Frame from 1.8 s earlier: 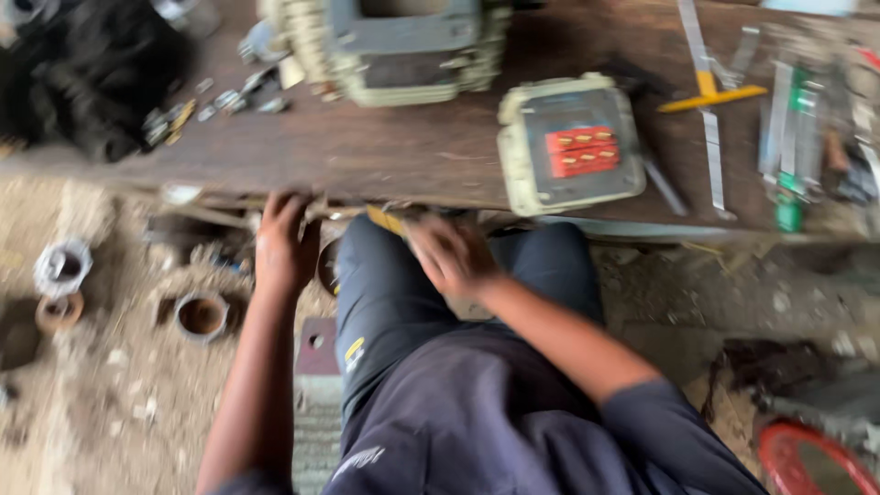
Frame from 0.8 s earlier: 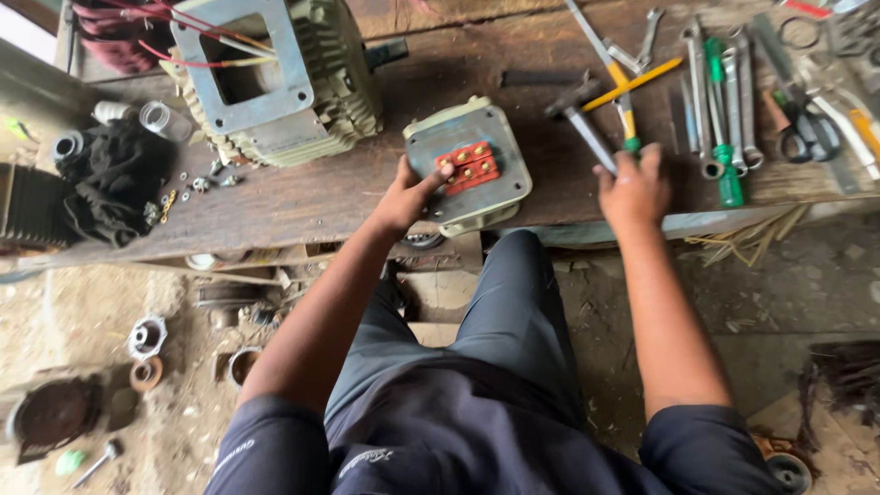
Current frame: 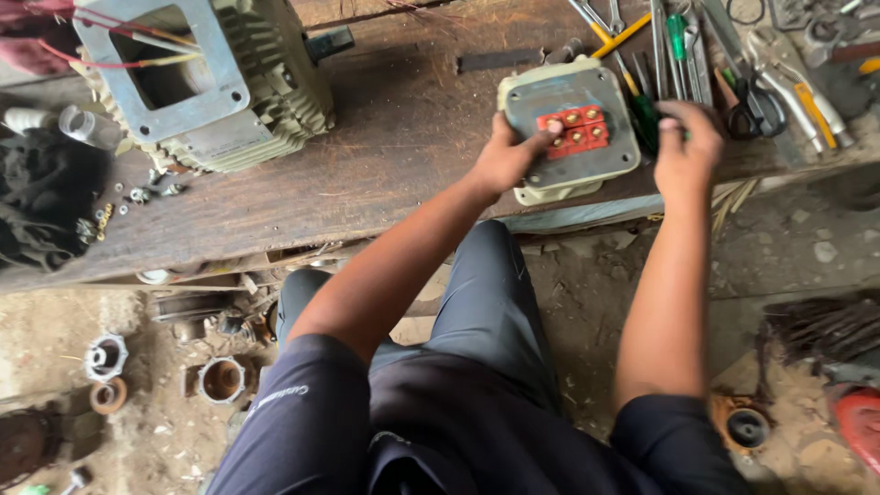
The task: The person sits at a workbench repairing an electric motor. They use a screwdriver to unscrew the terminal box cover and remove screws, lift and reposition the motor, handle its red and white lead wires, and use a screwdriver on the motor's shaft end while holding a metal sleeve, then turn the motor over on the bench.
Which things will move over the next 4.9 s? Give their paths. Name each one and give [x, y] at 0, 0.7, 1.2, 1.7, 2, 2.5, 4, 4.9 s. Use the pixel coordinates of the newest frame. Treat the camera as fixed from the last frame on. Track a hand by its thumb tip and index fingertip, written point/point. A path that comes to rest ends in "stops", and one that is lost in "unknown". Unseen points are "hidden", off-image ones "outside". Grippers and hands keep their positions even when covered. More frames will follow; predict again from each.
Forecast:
pale green finned electric motor: [206, 80] [206, 80] [197, 58] [220, 64] [222, 67] [208, 94] [274, 110] [299, 100]
red and white lead wires: [137, 41] [137, 41] [137, 41] [121, 13] [117, 7] [49, 33] outside outside
left hand: [560, 124]/[522, 114] [128, 226]/[138, 215] [90, 99]/[70, 87] [77, 65]/[141, 75] [85, 76]/[178, 71] [128, 109]/[174, 104] [167, 74]/[224, 84] [218, 111]/[263, 107]
right hand: [665, 119]/[664, 106] [415, 165]/[417, 128] [299, 14]/outside [334, 122]/[341, 87] [319, 149]/[332, 131] [249, 227]/[269, 217] [264, 114]/[309, 89] [289, 132]/[318, 97]

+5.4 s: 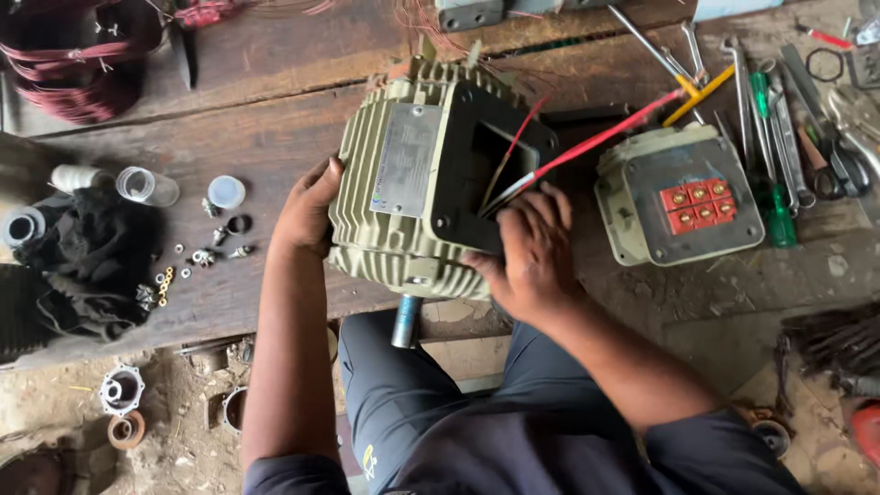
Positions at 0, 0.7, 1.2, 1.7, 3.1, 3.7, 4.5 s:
pale green finned electric motor: [433, 179] [402, 167] [423, 161] [427, 187] [425, 261] [434, 295] [434, 295]
red and white lead wires: [571, 151] [524, 248] [500, 207] [519, 241] [457, 359] stops
left hand: [335, 160]/[355, 153] [349, 92]/[381, 85] [401, 178]/[380, 104] [412, 206]/[405, 156] [413, 325]/[439, 284] [383, 354]/[390, 332] [463, 368]/[469, 353]
right hand: [459, 257]/[494, 217] [382, 273]/[416, 238] [373, 258]/[406, 212] [496, 388]/[509, 350] [510, 348]/[527, 316] [496, 360]/[507, 329] [511, 428]/[501, 423]

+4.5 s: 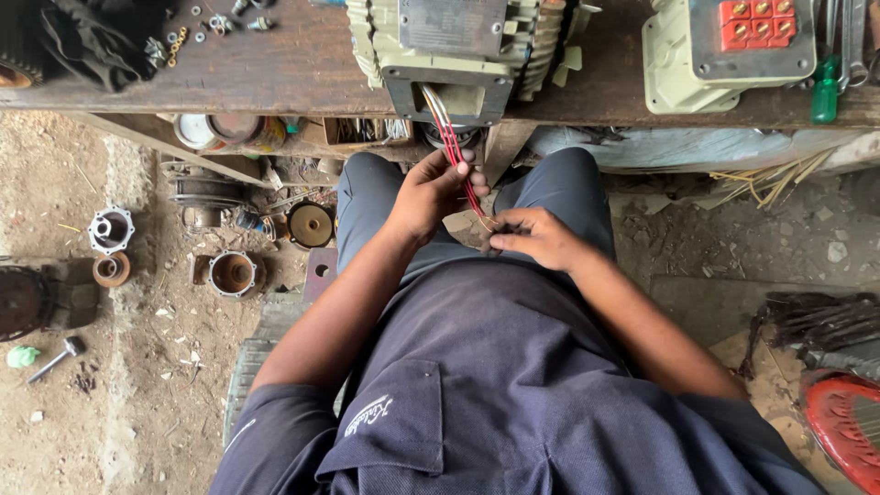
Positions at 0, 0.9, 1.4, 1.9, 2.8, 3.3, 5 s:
pale green finned electric motor: [454, 48] [454, 48] [454, 48] [454, 48] outside outside outside
red and white lead wires: [455, 158] [451, 163] [451, 162] [449, 167] [522, 69] stops
left hand: [462, 166]/[470, 157] [457, 216]/[460, 216] [453, 221]/[455, 224] [455, 226]/[446, 235] [474, 22]/outside [467, 33]/outside unknown
right hand: [496, 241]/[486, 239] [474, 231]/[474, 226] [481, 226]/[485, 228] [473, 228]/[471, 238] [582, 140]/[556, 110] [585, 223]/[550, 178] outside

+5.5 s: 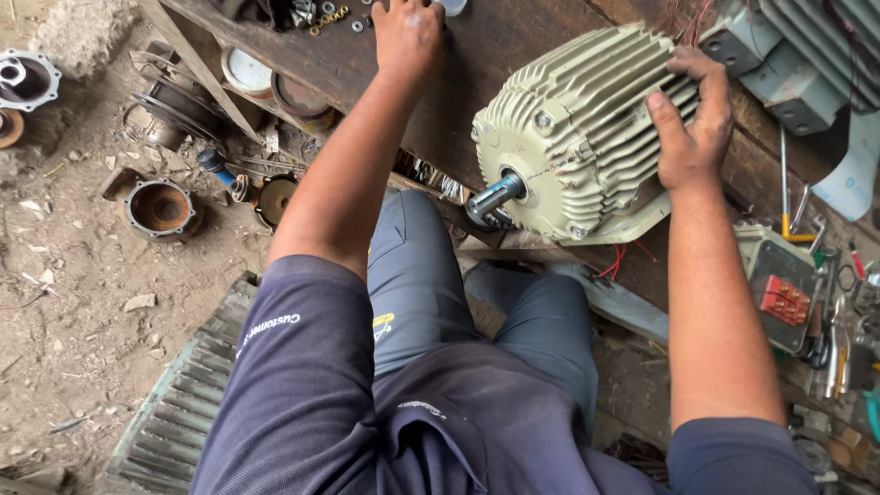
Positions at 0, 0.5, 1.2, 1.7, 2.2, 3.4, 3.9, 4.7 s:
pale green finned electric motor: [591, 135] [589, 133] [597, 200] stops
small black sleeve ring: hidden [458, 27] [439, 203] [463, 203] [482, 209] [524, 192] [522, 188] [527, 179]
right hand: [654, 96]/[673, 71] [653, 97]/[672, 69] [511, 251]/[516, 239] [517, 276]/[523, 265] [512, 281]/[518, 271] [509, 275]/[518, 264] [495, 265]/[522, 207] [491, 258]/[532, 199]

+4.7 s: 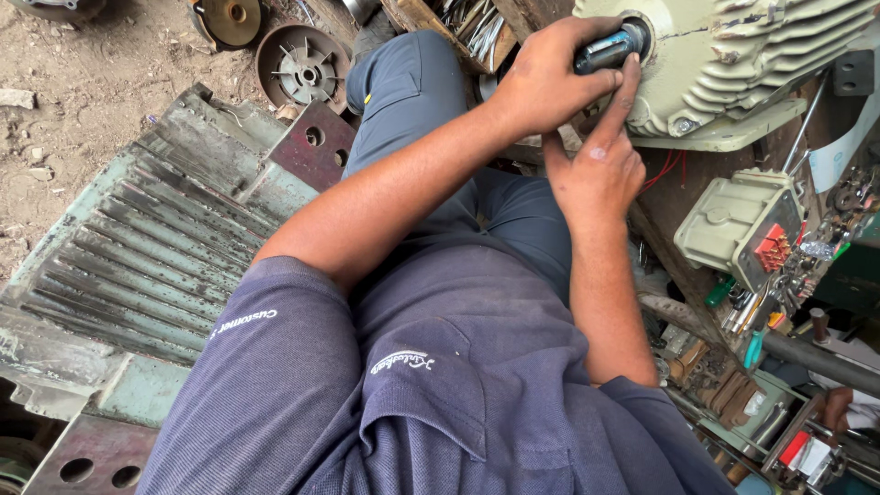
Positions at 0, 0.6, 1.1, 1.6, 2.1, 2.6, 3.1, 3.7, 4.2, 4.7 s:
pale green finned electric motor: [729, 66] [722, 64] [716, 86] [710, 99] [719, 92] [735, 83] [721, 96] [710, 93] [642, 74] outside
small black sleeve ring: [633, 40] [623, 44] [612, 45] [608, 49] [598, 46] [617, 40] [602, 45] [605, 41] hidden hidden
left hand: [612, 74]/[613, 16] [606, 71]/[602, 25] [595, 68]/[599, 33] [597, 67]/[592, 29] [596, 51]/[582, 29] [616, 51]/[605, 31] [602, 61]/[582, 23] [607, 55]/[587, 24] [567, 17]/[539, 43] outside/[495, 29]
right hand: [546, 131]/[643, 62] [678, 117]/[725, 96] [687, 79]/[735, 67] [693, 77]/[738, 65] [722, 97]/[741, 78] [717, 98]/[737, 85] [725, 93]/[742, 83] [723, 91]/[741, 81] [658, 186]/[698, 181] [671, 291]/[683, 299]

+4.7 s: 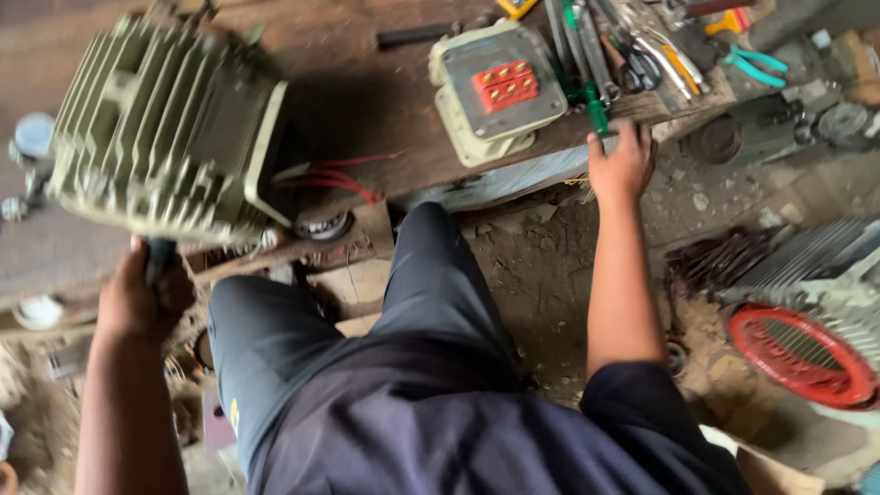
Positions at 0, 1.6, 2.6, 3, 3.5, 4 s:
green-handled screwdriver with yellow sleeve: hidden [640, 166] [367, 247] [358, 245] [355, 246] [338, 242]
pale green finned electric motor: [172, 131] [300, 169] [291, 215] stops
left hand: [138, 236]/[169, 262] [305, 209]/[335, 210] [309, 203]/[347, 191] [303, 206]/[346, 191] stops
right hand: [590, 136]/[610, 126] [608, 140]/[616, 117] [381, 260]/[363, 235] [375, 260]/[358, 236] [369, 261]/[353, 234] [356, 263]/[339, 240]

